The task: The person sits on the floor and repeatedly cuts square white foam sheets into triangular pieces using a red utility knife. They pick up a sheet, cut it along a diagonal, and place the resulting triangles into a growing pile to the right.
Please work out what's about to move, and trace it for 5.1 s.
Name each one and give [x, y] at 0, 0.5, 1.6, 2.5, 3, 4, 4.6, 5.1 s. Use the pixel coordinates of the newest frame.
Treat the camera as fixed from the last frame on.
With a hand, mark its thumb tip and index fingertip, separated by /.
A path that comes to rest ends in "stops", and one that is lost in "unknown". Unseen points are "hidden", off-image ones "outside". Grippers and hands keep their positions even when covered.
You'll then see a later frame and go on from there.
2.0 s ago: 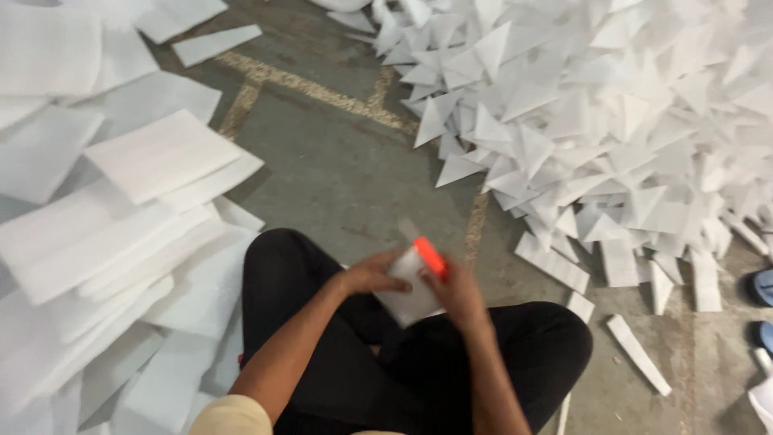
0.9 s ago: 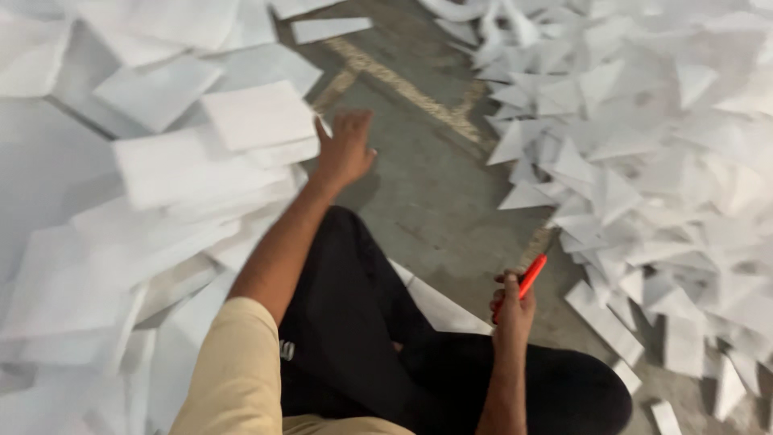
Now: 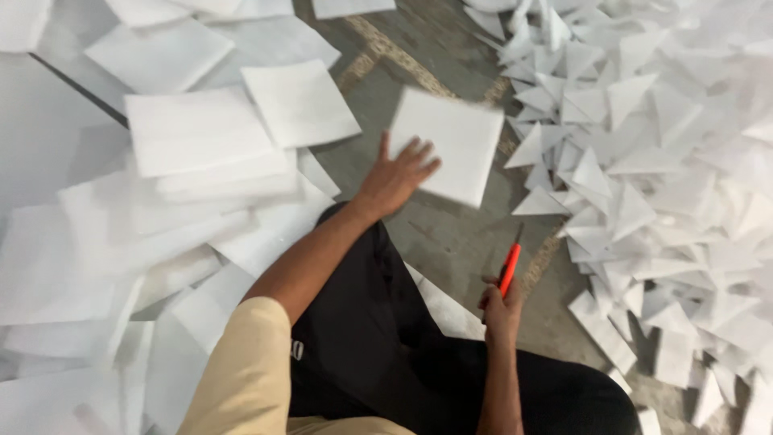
red utility knife: [510, 268] [451, 245] [433, 246] [435, 170] [433, 214] [436, 182] [427, 283] [435, 198]
square white foam sheet: [444, 146] [430, 201] [434, 204] [431, 206] [430, 204] [433, 204] [436, 195] [431, 196]
left hand: [412, 176]/[434, 160] [403, 229]/[412, 185] [407, 223]/[418, 185] [409, 209]/[413, 184] [409, 207]/[414, 182] [415, 226]/[416, 184] [414, 209]/[412, 198] [416, 221]/[421, 179]
right hand: [492, 286]/[493, 276] [444, 267]/[462, 243] [433, 266]/[436, 241] [434, 193]/[440, 169] [433, 234]/[437, 213] [433, 202]/[440, 179] [429, 309]/[434, 281] [432, 221]/[441, 198]

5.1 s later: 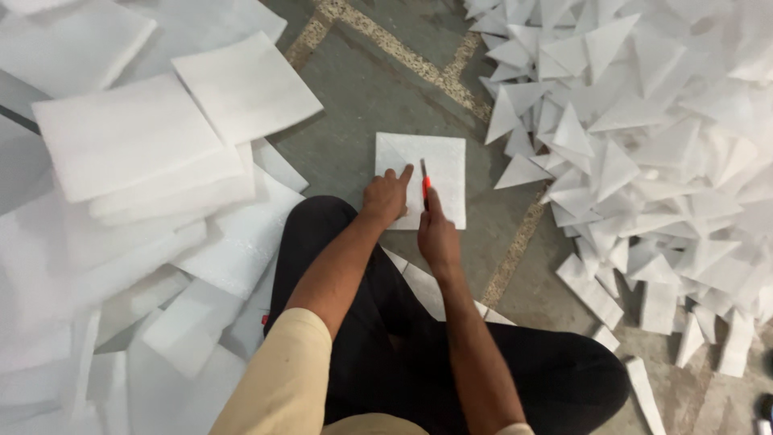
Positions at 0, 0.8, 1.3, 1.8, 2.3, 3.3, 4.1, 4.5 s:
red utility knife: [426, 187] [428, 270] [489, 222] [499, 225] [487, 232] [469, 269] [475, 277] [587, 313]
square white foam sheet: [420, 181] [422, 183] [439, 196] [447, 222] [453, 218] [447, 269] [462, 289] hidden
left hand: [407, 212]/[409, 164] [406, 210]/[409, 166] [415, 188]/[406, 160] [430, 197]/[426, 177] [453, 213]/[451, 198] [440, 289]/[448, 250] [465, 317]/[468, 285] outside
right hand: [425, 213]/[432, 185] [431, 296]/[435, 268] [473, 241]/[477, 233] [472, 230]/[471, 226] [464, 234]/[468, 227] [446, 289]/[456, 262] [475, 293]/[482, 285] [586, 299]/[568, 291]

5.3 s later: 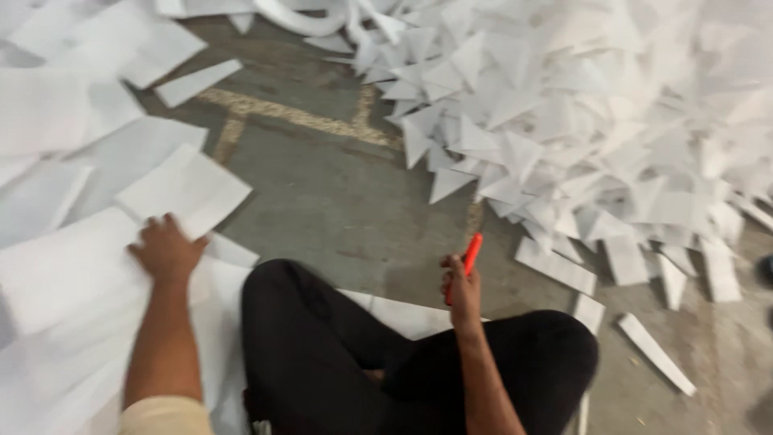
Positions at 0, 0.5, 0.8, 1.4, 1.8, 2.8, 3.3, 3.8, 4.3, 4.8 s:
red utility knife: [470, 256] [450, 243] [424, 243] [394, 251] [399, 252] [378, 250] [346, 208] [346, 202] [346, 200] [365, 266]
white foam sheet: [185, 192] [320, 180] [336, 221] [348, 212] stops
left hand: [207, 240]/[165, 215] [300, 215]/[312, 198] [335, 246]/[318, 215] [324, 232]/[326, 224] [320, 223]/[307, 199] [336, 249]/[332, 221] [342, 253]/[329, 213] stops
right hand: [456, 257]/[447, 263] [431, 260]/[438, 247] [414, 267]/[416, 253] [393, 271]/[400, 249] [396, 270]/[402, 251] [378, 273]/[387, 246] [350, 230]/[350, 203] [351, 224]/[350, 199] [349, 220]/[349, 194] [373, 289]/[371, 264]

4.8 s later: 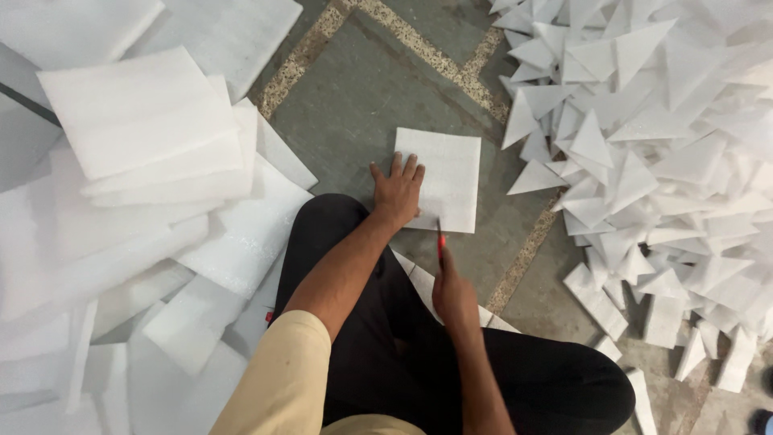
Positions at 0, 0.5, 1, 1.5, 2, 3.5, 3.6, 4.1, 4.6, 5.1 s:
red utility knife: [441, 245] [484, 210] [536, 239] [570, 253] [451, 241] [432, 257] [434, 259] [430, 184] [428, 269] [449, 267]
white foam sheet: [435, 180] [437, 175] [423, 173] [429, 201] [429, 193] [434, 188] [441, 187] [441, 177] [444, 178] [415, 175]
rectangular white foam strip: hidden hidden [496, 195] [734, 238] stops
left hand: [418, 217]/[420, 167] [419, 209]/[427, 185] [424, 217]/[431, 185] [414, 216]/[417, 175] [398, 168]/[391, 135] [413, 202]/[417, 166] [410, 189]/[417, 167] [411, 185]/[413, 181] [412, 189]/[414, 181] [404, 188]/[403, 164]
right hand: [440, 273]/[447, 246] [473, 227]/[480, 218] [515, 251]/[516, 260] [541, 263]/[550, 250] [443, 265]/[463, 239] [431, 289]/[440, 258] [432, 289]/[443, 258] [425, 212]/[435, 183] [430, 298]/[436, 266] [446, 298]/[457, 268]

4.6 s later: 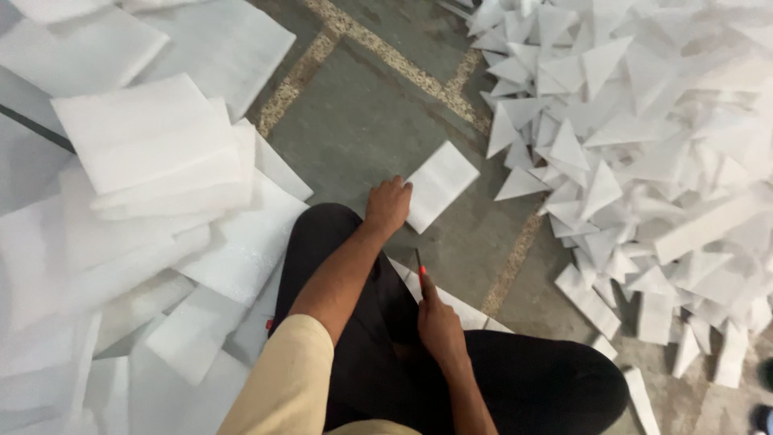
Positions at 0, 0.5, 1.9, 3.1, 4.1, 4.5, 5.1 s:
red utility knife: [422, 274] [441, 271] [414, 219] [498, 250] [491, 230] [627, 286] [553, 245]
white foam sheet: [432, 187] [404, 186] [428, 217] [454, 237] [461, 238] hidden hidden
square white foam sheet: [134, 133] [134, 133] [134, 133] [134, 133] [134, 133] [125, 134] [249, 95]
left hand: [402, 199]/[404, 192] [394, 198]/[393, 177] [398, 195]/[400, 192] [443, 238]/[446, 207] [430, 205]/[426, 187] [240, 146]/[204, 102] [271, 138]/[277, 104]
right hand: [426, 302]/[429, 271] [440, 300]/[449, 271] [414, 240]/[418, 214] [473, 252]/[471, 249] [499, 242]/[497, 243] [667, 255]/[652, 253] [534, 261]/[535, 251]

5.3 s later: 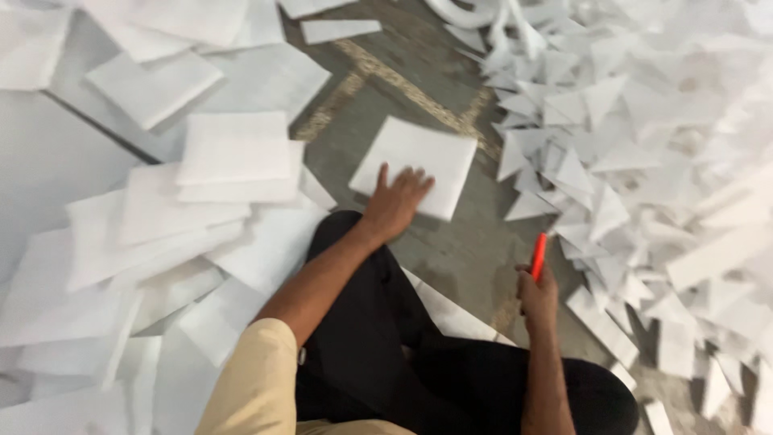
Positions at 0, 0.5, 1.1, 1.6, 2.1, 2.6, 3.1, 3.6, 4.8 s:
red utility knife: [539, 256] [494, 245] [466, 256] [419, 209] [414, 174] [417, 234] [422, 269] [417, 176] [422, 221]
square white foam sheet: [414, 168] [417, 210] [412, 208] [407, 208] [409, 205] [407, 202] [407, 198] [411, 206] [413, 206]
left hand: [405, 200]/[425, 179] [403, 242]/[410, 208] [391, 228]/[398, 196] [392, 244]/[397, 197] [398, 241]/[400, 195] [397, 241]/[400, 192] [397, 222]/[397, 207] [399, 231]/[401, 198] [402, 243]/[400, 199]
right hand: [524, 275]/[521, 266] [489, 263]/[498, 239] [466, 281]/[475, 251] [420, 236]/[424, 208] [415, 198]/[417, 173] [422, 258]/[420, 232] [424, 298]/[429, 269] [416, 200]/[421, 176] [420, 246]/[428, 221]

